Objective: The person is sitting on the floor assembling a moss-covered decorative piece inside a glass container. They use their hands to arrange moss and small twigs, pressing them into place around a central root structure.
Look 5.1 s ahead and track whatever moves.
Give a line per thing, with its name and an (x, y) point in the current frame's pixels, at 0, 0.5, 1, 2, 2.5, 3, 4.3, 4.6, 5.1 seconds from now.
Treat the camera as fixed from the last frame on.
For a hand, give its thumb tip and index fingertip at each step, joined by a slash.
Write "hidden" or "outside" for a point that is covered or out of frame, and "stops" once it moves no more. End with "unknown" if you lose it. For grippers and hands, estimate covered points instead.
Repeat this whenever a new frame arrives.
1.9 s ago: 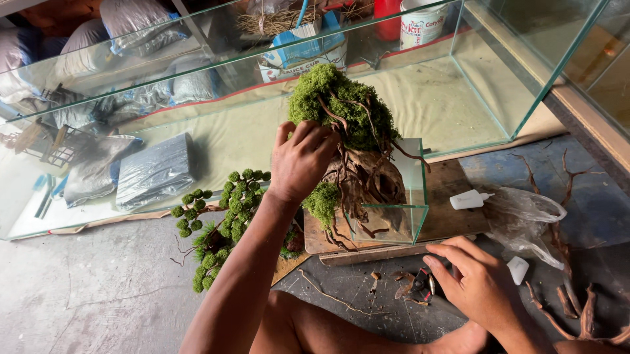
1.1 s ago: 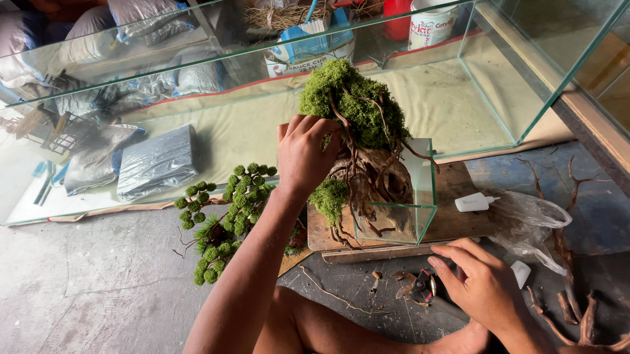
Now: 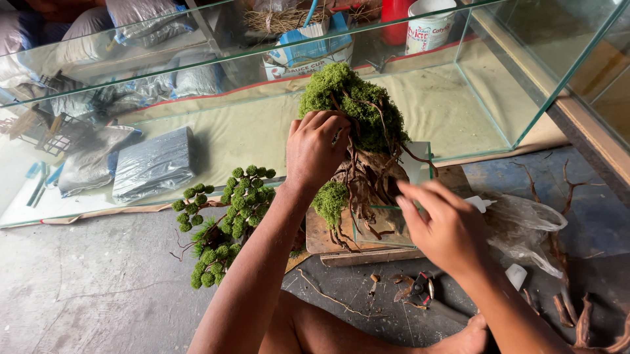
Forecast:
left hand: (346, 131)/(347, 127) (338, 131)/(340, 129) (337, 102)/(339, 88) (346, 106)/(335, 75) (358, 140)/(343, 96) (350, 159)/(326, 105) (335, 281)/(330, 274) (337, 283)/(331, 274) (338, 286)/(332, 277)
right hand: (402, 199)/(395, 186) (358, 150)/(358, 129) (354, 150)/(358, 129) (423, 181)/(426, 160) (477, 240)/(481, 226) (476, 242)/(479, 228) (443, 303)/(450, 295) (442, 296)/(450, 289) (414, 306)/(413, 301)

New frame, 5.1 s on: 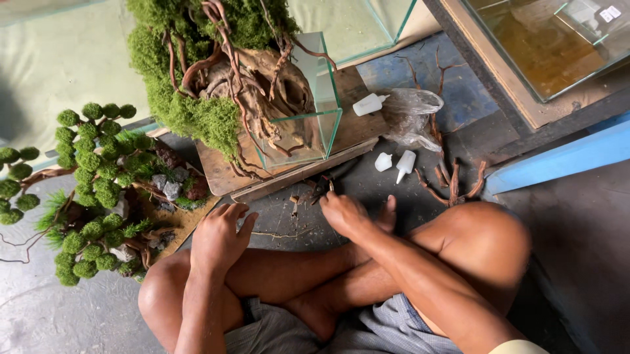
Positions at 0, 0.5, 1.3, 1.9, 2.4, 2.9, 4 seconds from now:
small curved brown twig: hidden hidden (289, 155) (273, 153) (271, 181) (292, 157) (272, 236)
left hand: (255, 219)/(246, 212) (252, 218)/(244, 211) (253, 216)/(245, 211) (252, 216)/(246, 211) (252, 216)/(245, 212) (252, 216)/(245, 212) (267, 238)/(268, 238)
right hand: (332, 213)/(330, 209) (325, 212)/(326, 217) (277, 162)/(286, 144) (269, 152)/(275, 149) (271, 150)/(273, 162) (280, 142)/(280, 157) (276, 243)/(273, 239)

